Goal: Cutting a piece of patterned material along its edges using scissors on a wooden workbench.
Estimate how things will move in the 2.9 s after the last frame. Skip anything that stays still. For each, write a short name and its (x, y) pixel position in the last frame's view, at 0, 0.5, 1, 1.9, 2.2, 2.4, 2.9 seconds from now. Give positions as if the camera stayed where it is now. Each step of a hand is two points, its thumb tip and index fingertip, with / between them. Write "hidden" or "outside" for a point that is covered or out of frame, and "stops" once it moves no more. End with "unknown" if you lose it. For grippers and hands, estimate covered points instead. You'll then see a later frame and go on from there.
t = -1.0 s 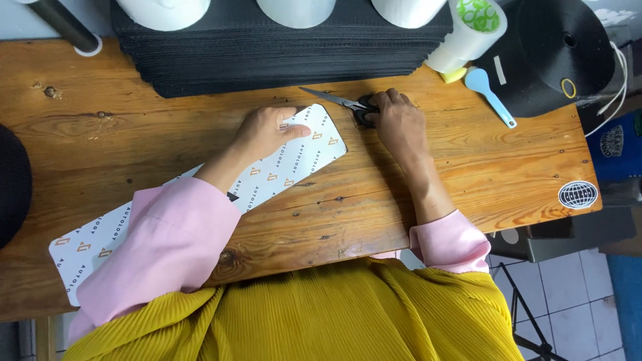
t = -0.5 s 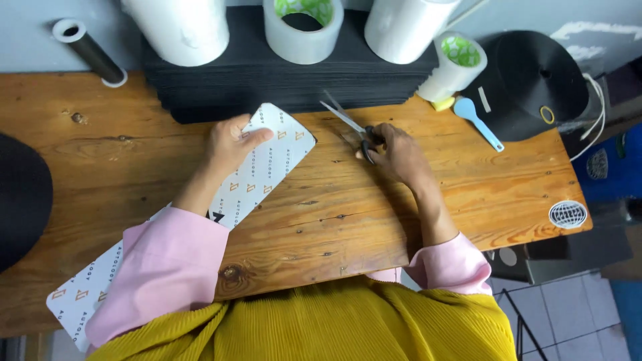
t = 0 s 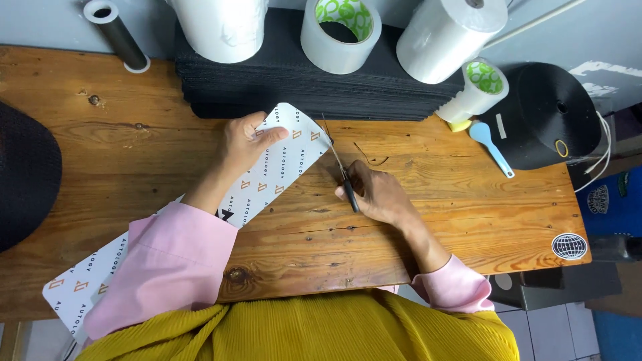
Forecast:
black-handled scissors: (343, 172) (338, 169) (333, 165) stops
left hand: (292, 130)/(268, 143) (287, 132)/(269, 142) (282, 131)/(265, 141) (283, 131)/(267, 140) (283, 130)/(268, 139) (283, 131)/(268, 138) (287, 131)/(253, 140)
right hand: (337, 193)/(351, 185) (332, 189)/(347, 181) (325, 189)/(336, 187) (324, 183)/(333, 185) (322, 184)/(334, 184) (321, 184)/(335, 184) (320, 184)/(339, 182)

